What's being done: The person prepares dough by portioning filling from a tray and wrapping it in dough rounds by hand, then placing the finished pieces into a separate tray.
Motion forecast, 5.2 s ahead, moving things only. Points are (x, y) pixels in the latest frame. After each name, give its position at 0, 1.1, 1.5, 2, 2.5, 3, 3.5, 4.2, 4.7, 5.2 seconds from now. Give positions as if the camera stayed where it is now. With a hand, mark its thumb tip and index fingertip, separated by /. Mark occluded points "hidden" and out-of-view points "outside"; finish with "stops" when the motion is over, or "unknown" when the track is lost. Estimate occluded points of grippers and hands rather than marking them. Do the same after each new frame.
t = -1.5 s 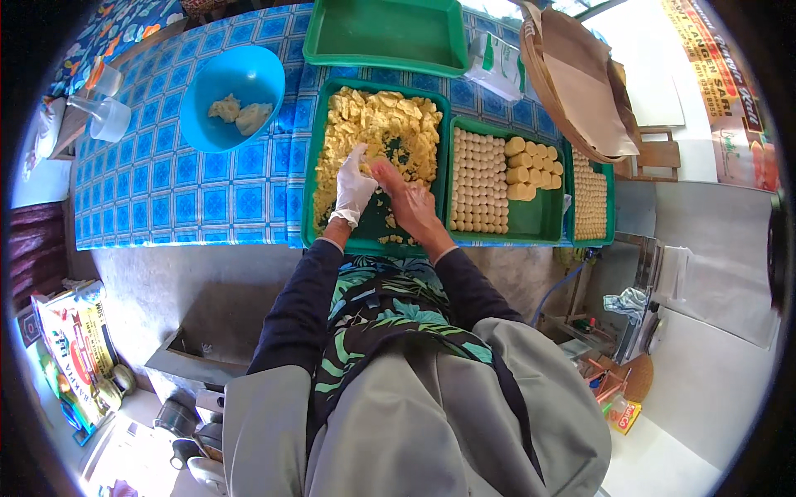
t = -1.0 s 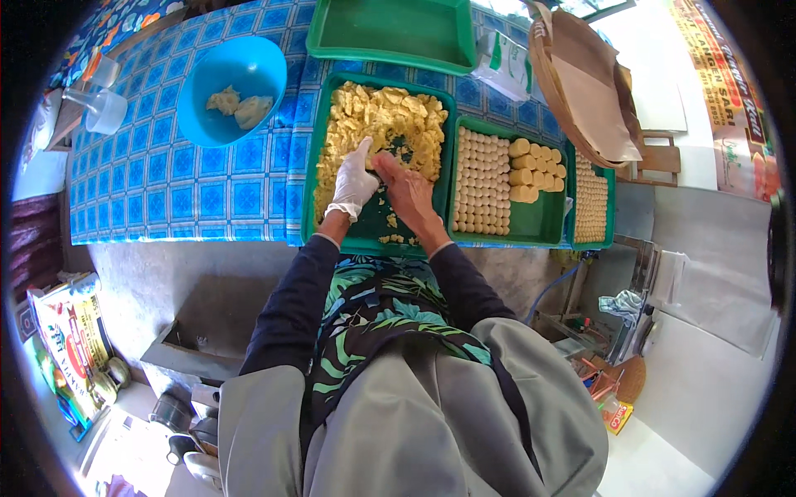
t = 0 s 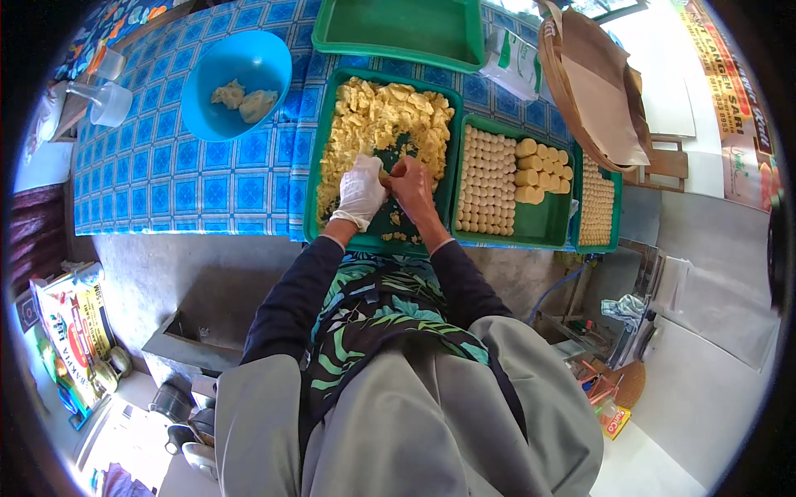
pink plastic scoop: (417, 209) (417, 209) (417, 209) (412, 208) (355, 150) (372, 168) (368, 166) (406, 189) (402, 188) (396, 190)
small round ring mold: (379, 178) (358, 197) (365, 196) (347, 219) (341, 210) (347, 198) (347, 195) (377, 178) (369, 172) (365, 171)
round yellow filling cake: (383, 178) (544, 200) (539, 195) stops
left hand: (382, 181)/(379, 169) (365, 206)/(355, 186) (370, 205)/(361, 184) (360, 223)/(339, 206) (355, 216)/(329, 210) (360, 202)/(332, 193) (364, 196)/(335, 186) (382, 180)/(375, 171) (373, 178)/(361, 162) (373, 188)/(360, 156)
right hand: (379, 178)/(394, 173) (539, 201)/(557, 195) (544, 195)/(561, 186) (414, 216)/(412, 186) (370, 147)/(360, 143) (387, 167)/(371, 166) (371, 165)/(354, 159) (411, 205)/(404, 188) (409, 198)/(391, 172) (396, 196)/(380, 174)

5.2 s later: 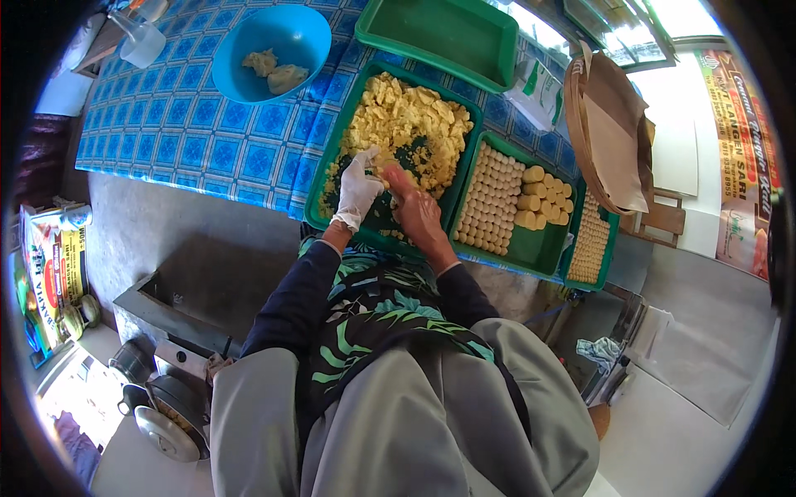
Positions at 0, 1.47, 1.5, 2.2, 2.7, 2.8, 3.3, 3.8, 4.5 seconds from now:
pink plastic scoop: (404, 190) hidden hidden (418, 223) (418, 223) (418, 223) (418, 223) (416, 214) (377, 185)
small round ring mold: (378, 165) (388, 182) (391, 181) (365, 162) (356, 160) (359, 162) (354, 163) (359, 170) (351, 176)
round yellow filling cake: (381, 163) (391, 184) (393, 184) (381, 184) (444, 191) (495, 206) (533, 225) (540, 221) (540, 221)
left hand: (382, 183)/(376, 150) (392, 185)/(391, 168) (392, 185)/(390, 170) (371, 168)/(360, 148) (364, 167)/(355, 159) (364, 172)/(356, 164) (363, 172)/(353, 155) (371, 193)/(355, 159) (360, 186)/(337, 145)
right hand: (403, 196)/(392, 171) (408, 186)/(408, 174) (404, 184)/(405, 174) (381, 191)/(385, 170) (446, 196)/(460, 184) (493, 209)/(507, 202) (542, 230)/(547, 229) (421, 217)/(422, 194) (376, 192)/(370, 168)

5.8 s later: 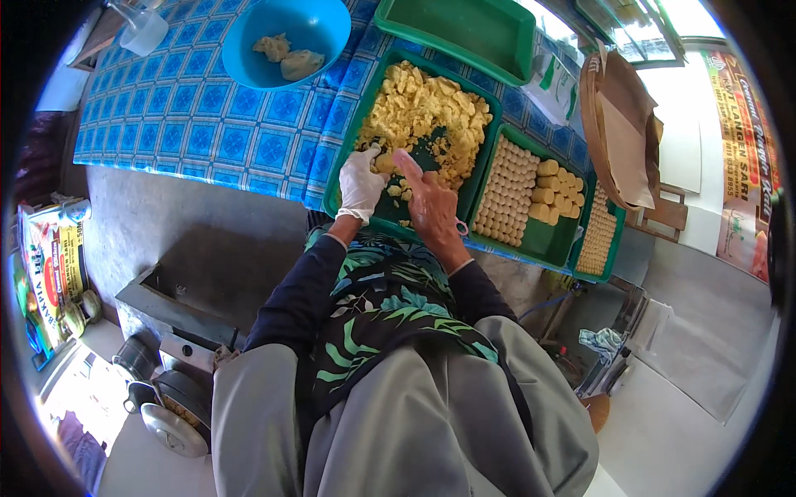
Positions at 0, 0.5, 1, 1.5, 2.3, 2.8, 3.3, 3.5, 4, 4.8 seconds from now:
pink plastic scoop: (417, 180) (399, 177) (427, 197) (440, 209) (440, 209) (440, 209) (440, 209) (440, 209) (435, 190) (409, 181)
round yellow filling cake: (384, 163) (374, 163) (392, 163) (389, 174) (441, 184) (554, 229) (559, 223) hidden hidden hidden
left hand: (387, 175)/(378, 151) (378, 180)/(372, 150) (385, 169)/(398, 151) (389, 179)/(387, 160) (381, 138)/(382, 121) (378, 162)/(374, 137) (367, 181)/(381, 142) (364, 177)/(376, 142) (376, 154)/(372, 151) (376, 165)/(371, 138)
right hand: (420, 190)/(407, 155) (389, 180)/(385, 153) (422, 192)/(418, 173) (392, 171)/(401, 168) (432, 191)/(448, 174) (553, 230)/(568, 226) (557, 225)/(573, 219) (539, 207)/(549, 192) (423, 189)/(422, 164) (402, 182)/(394, 162)

